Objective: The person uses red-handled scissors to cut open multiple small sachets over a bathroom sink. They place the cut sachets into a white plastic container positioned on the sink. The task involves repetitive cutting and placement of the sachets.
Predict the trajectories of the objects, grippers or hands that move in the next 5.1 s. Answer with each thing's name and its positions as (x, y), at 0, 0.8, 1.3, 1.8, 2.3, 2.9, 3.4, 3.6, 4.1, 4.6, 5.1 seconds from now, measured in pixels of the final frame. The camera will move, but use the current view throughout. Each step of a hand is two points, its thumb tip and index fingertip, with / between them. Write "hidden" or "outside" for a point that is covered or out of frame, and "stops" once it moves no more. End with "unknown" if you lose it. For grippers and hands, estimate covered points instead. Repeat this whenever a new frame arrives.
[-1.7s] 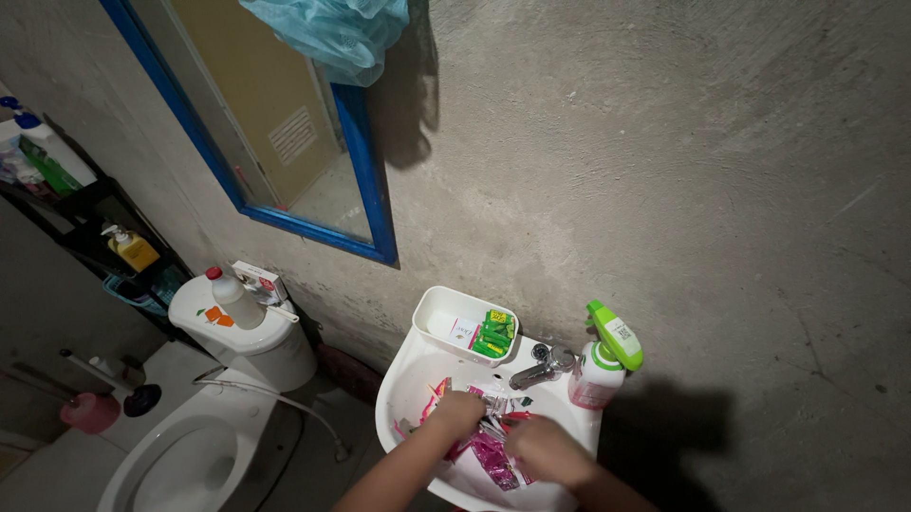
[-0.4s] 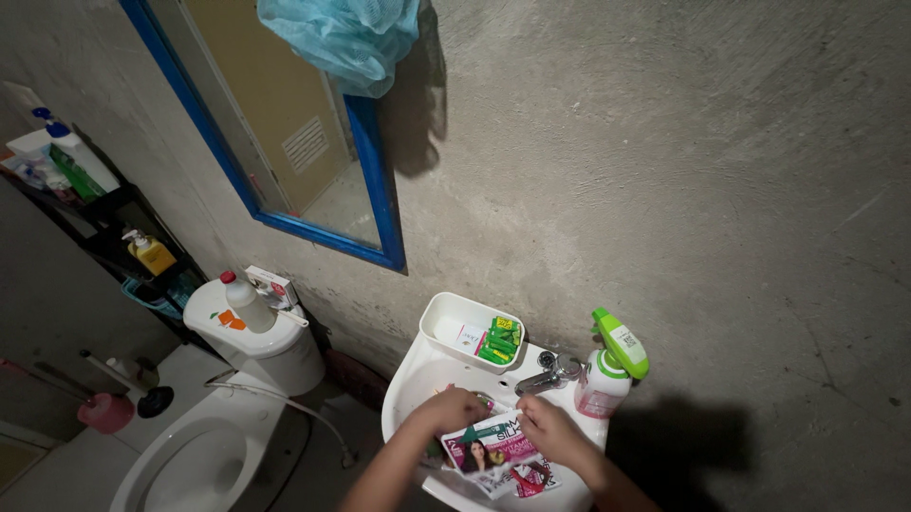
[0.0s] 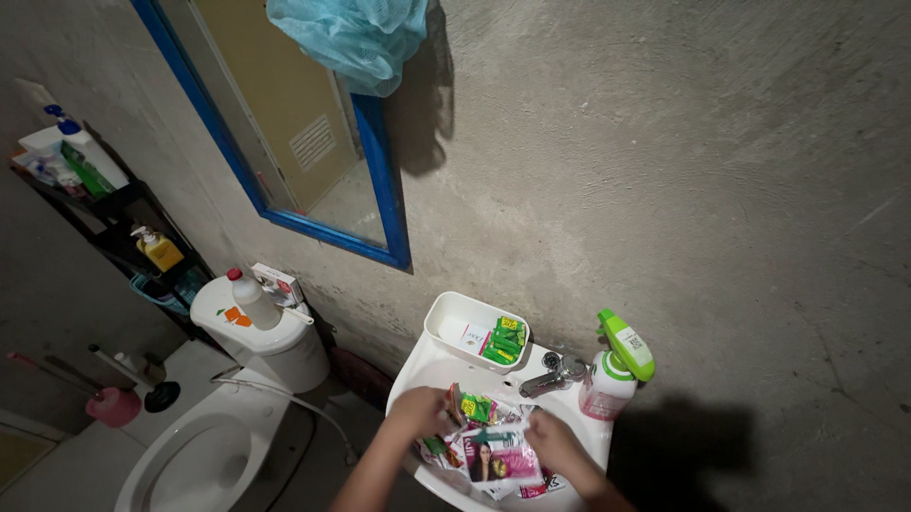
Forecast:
red-handled scissors: hidden (524, 448) (556, 474) (538, 428) (550, 418) (539, 432) (545, 448) (546, 451) (552, 451) (540, 458) (536, 451)
white Dove sachet: hidden (444, 417) (467, 401) (488, 414) (502, 427) (485, 435) (456, 386) (453, 396) stops
left hand: (449, 427)/(444, 415) (422, 413)/(428, 390) (434, 395)/(435, 385) (464, 418)/(458, 408) (491, 445)/(493, 429) (482, 419)/(488, 416) (465, 414)/(467, 398) (482, 467)/(486, 458) (485, 444)/(489, 440) (477, 475)/(478, 452) (475, 449)/(484, 416)
right hand: (525, 430)/(527, 424) (535, 471)/(531, 443) (563, 496)/(565, 485) (522, 436)/(513, 427) (517, 419)/(534, 416) (511, 441)/(517, 421) (532, 453)/(535, 442) (534, 455)/(537, 443) (543, 465)/(547, 454) (533, 477)/(540, 466) (536, 468)/(539, 453)

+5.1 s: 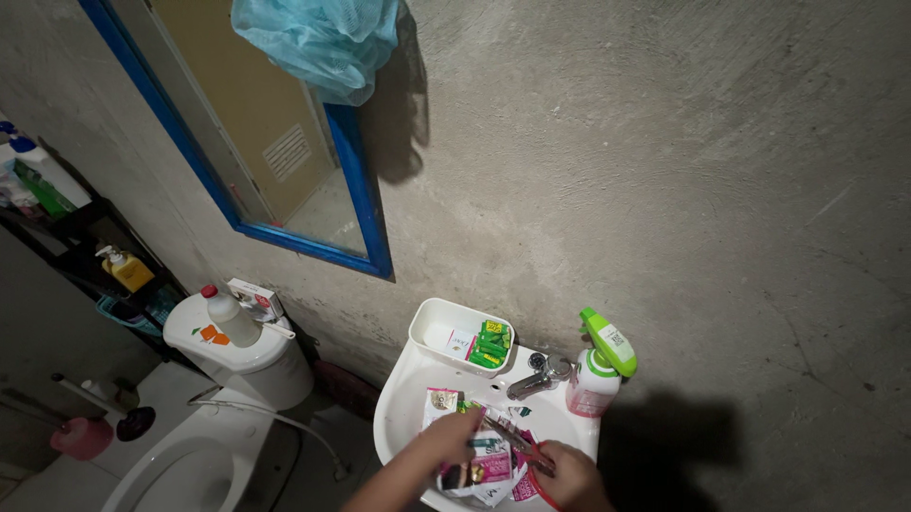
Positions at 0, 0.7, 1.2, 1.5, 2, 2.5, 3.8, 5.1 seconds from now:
red-handled scissors: (530, 454) (513, 471) (508, 465) (509, 462) (511, 465) (514, 460) (511, 477) (511, 477)
pink and white Cream Silk sachet: (478, 462) (476, 439) (478, 438) (487, 442) (489, 433) (478, 439) (476, 451) (471, 438)
small dark green tape strip: (484, 444) (462, 412) (461, 419) (477, 420) (472, 421) (465, 417) (480, 420) (533, 370)
left hand: (469, 455)/(476, 421) (445, 438)/(452, 400) (448, 447)/(467, 410) (457, 451)/(478, 411) (457, 449)/(475, 404) (462, 441)/(466, 395) (468, 419)/(474, 424) (447, 430)/(458, 432)
right hand: (530, 471)/(532, 455) (515, 497)/(528, 481) (505, 491)/(520, 475) (509, 490)/(520, 462) (509, 486)/(524, 464) (507, 467)/(507, 476) (488, 433)/(489, 407) (527, 374)/(533, 376)

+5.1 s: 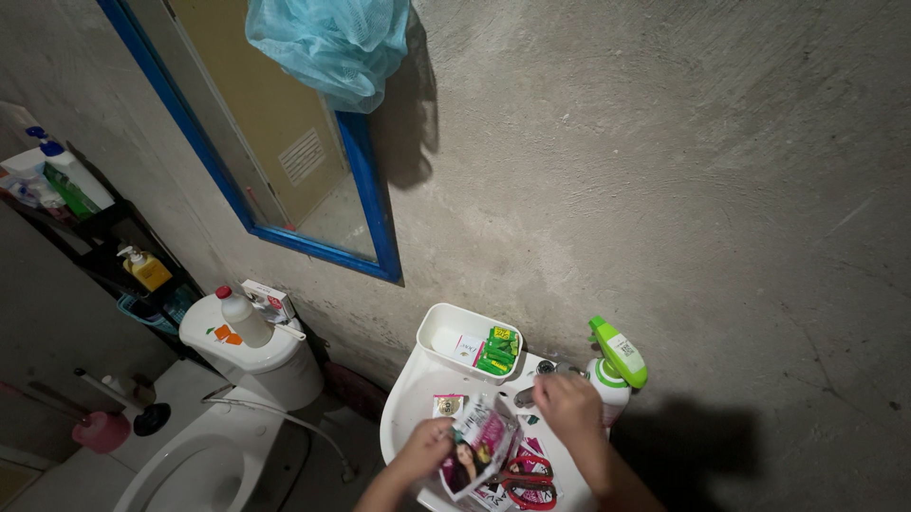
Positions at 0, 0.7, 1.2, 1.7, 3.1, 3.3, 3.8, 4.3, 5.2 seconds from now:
red-handled scissors: (521, 485) (521, 485) (521, 485) (521, 485) (521, 485) (521, 485) (511, 481) (529, 470) (536, 438)
pink and white Cream Silk sachet: (478, 445) (477, 440) (482, 446) (474, 433) (475, 430) (460, 425) (462, 420) (463, 419) (476, 433)
left hand: (455, 436)/(466, 438) (467, 429)/(466, 435) (469, 439)/(467, 443) (462, 413)/(468, 423) (462, 424)/(475, 426) (443, 410)/(457, 407) (454, 418)/(455, 398) (458, 421)/(462, 391) (464, 446)/(472, 400)
right hand: (536, 381)/(542, 384) (478, 424)/(471, 406) (474, 430)/(476, 423) (476, 440)/(477, 440) (483, 422)/(490, 415) (509, 444)/(504, 413) (527, 490)/(521, 473) (530, 484)/(524, 471) (520, 452)/(522, 443)

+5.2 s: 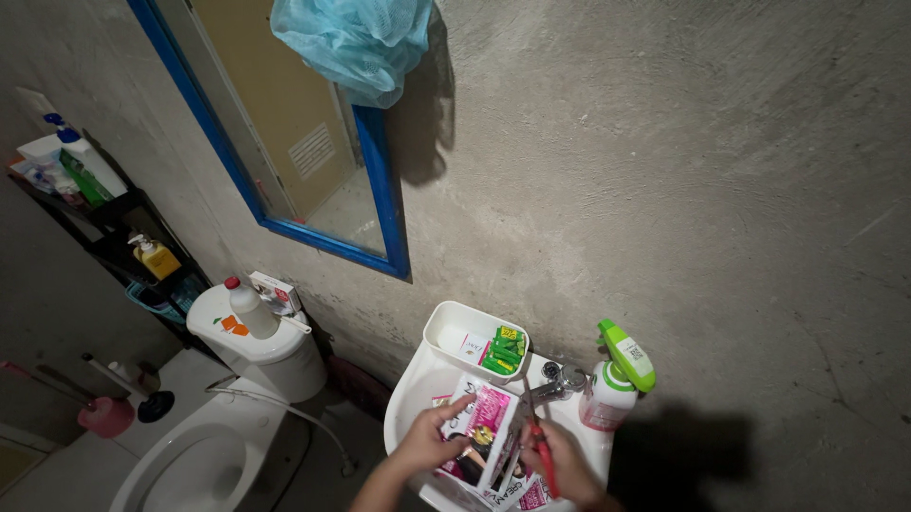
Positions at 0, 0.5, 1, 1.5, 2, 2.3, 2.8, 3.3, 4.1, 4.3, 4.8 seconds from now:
red-handled scissors: (539, 438) (545, 471) (547, 476) (548, 470) (544, 472) (546, 471) (546, 474) (543, 474) (539, 470) stops
pink and white Cream Silk sachet: (478, 431) (482, 427) (487, 428) (485, 428) (487, 428) (487, 429) (485, 431) (486, 431) (493, 431) stops
left hand: (466, 443)/(475, 398) (471, 442)/(482, 395) (477, 444)/(490, 395) (467, 432)/(489, 393) (468, 427)/(492, 393) (469, 428)/(493, 395) (469, 430)/(492, 397) (470, 431)/(494, 399) (481, 445)/(499, 394) stops
right hand: (522, 451)/(524, 442) (555, 506)/(546, 483) (553, 500)/(549, 486) (554, 490)/(554, 494) (558, 487)/(557, 495) (553, 492)/(556, 488) (557, 499)/(554, 487) (554, 497)/(545, 481) (540, 485)/(540, 480) (538, 486)/(543, 483) (534, 480)/(536, 476)

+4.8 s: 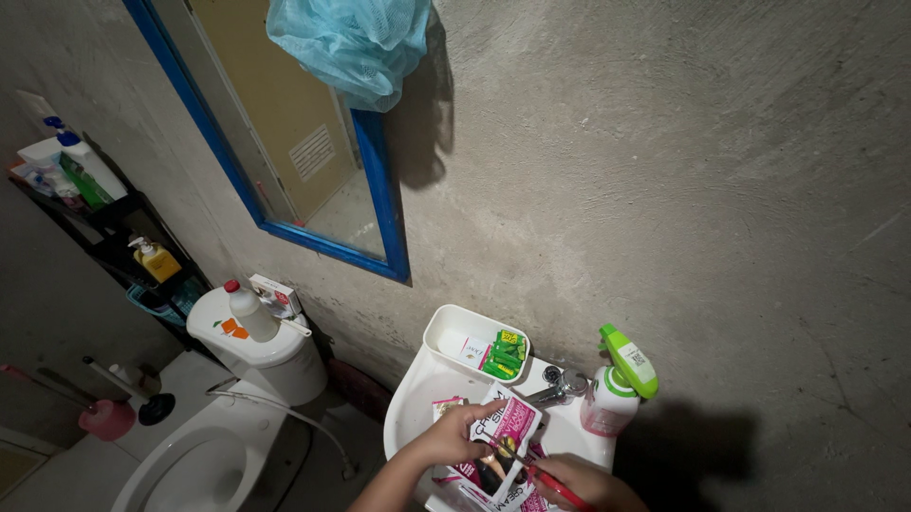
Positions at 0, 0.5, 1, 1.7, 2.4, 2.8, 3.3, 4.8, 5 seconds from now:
red-handled scissors: (535, 472) (534, 472) (535, 470) (526, 467) (527, 473) (533, 478) (509, 489) stops
pink and white Cream Silk sachet: (498, 439) (498, 439) (497, 437) (500, 442) (495, 441) (483, 427) (496, 435) (500, 428) (487, 445)
left hand: (486, 453)/(506, 400) (488, 456)/(508, 403) (479, 441)/(497, 404) (485, 449)/(506, 411) (477, 452)/(499, 407) (457, 445)/(479, 396) (467, 458)/(495, 409) (470, 407)/(467, 383) (470, 403)/(476, 388)
right hand: (535, 486)/(538, 482) (532, 486)/(538, 484) (532, 481)/(542, 487) (526, 483)/(536, 490) (540, 494)/(544, 491) (559, 501)/(559, 494) (527, 434)/(513, 419) (540, 411)/(517, 402) (512, 416)/(496, 417)

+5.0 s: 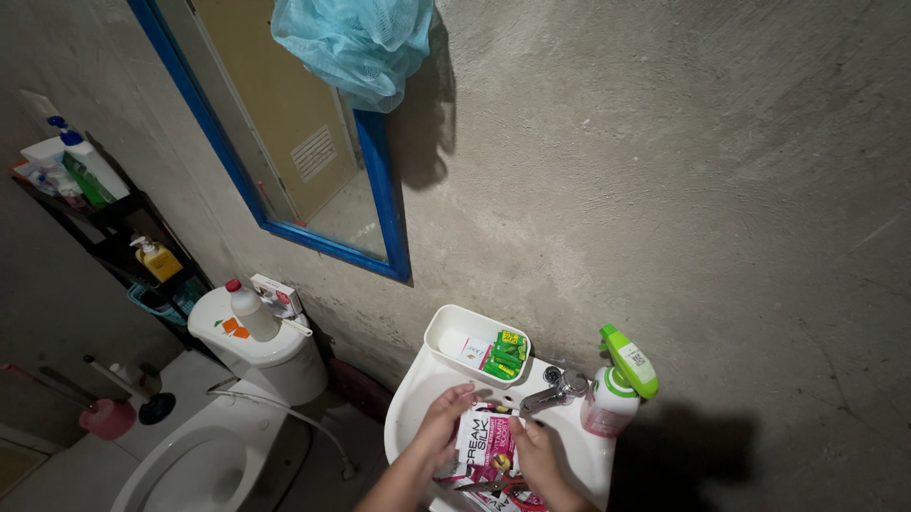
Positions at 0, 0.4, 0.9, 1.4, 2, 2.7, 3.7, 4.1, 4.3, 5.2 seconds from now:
red-handled scissors: (512, 489) (512, 489) (512, 489) (512, 489) (512, 489) (512, 489) (532, 494) (592, 489) (588, 483) (554, 486)
pink and white Cream Silk sachet: (487, 445) (490, 422) (492, 421) (459, 323) (455, 330) (441, 331) stops
pink and white Cream Silk sachet: hidden hidden (484, 463) (484, 463) (484, 463) (484, 463) (511, 459) (505, 460) (497, 450) (489, 441)
left hand: (470, 403)/(476, 389) (495, 428)/(493, 406) (481, 419)/(485, 403) (455, 319)/(449, 308) (449, 321)/(444, 310) (491, 423)/(495, 406) (495, 480)/(483, 458) (491, 459)/(490, 440) (482, 434)/(473, 434) (480, 445)/(471, 418)
right hand: (512, 417)/(496, 418) (519, 405)/(506, 399) (495, 411)/(502, 409) (480, 443)/(482, 429) (475, 460)/(477, 455) (514, 462)/(507, 452) (556, 503)/(544, 491) (593, 505)/(582, 484) (580, 506)/(574, 484) (547, 508)/(539, 480)

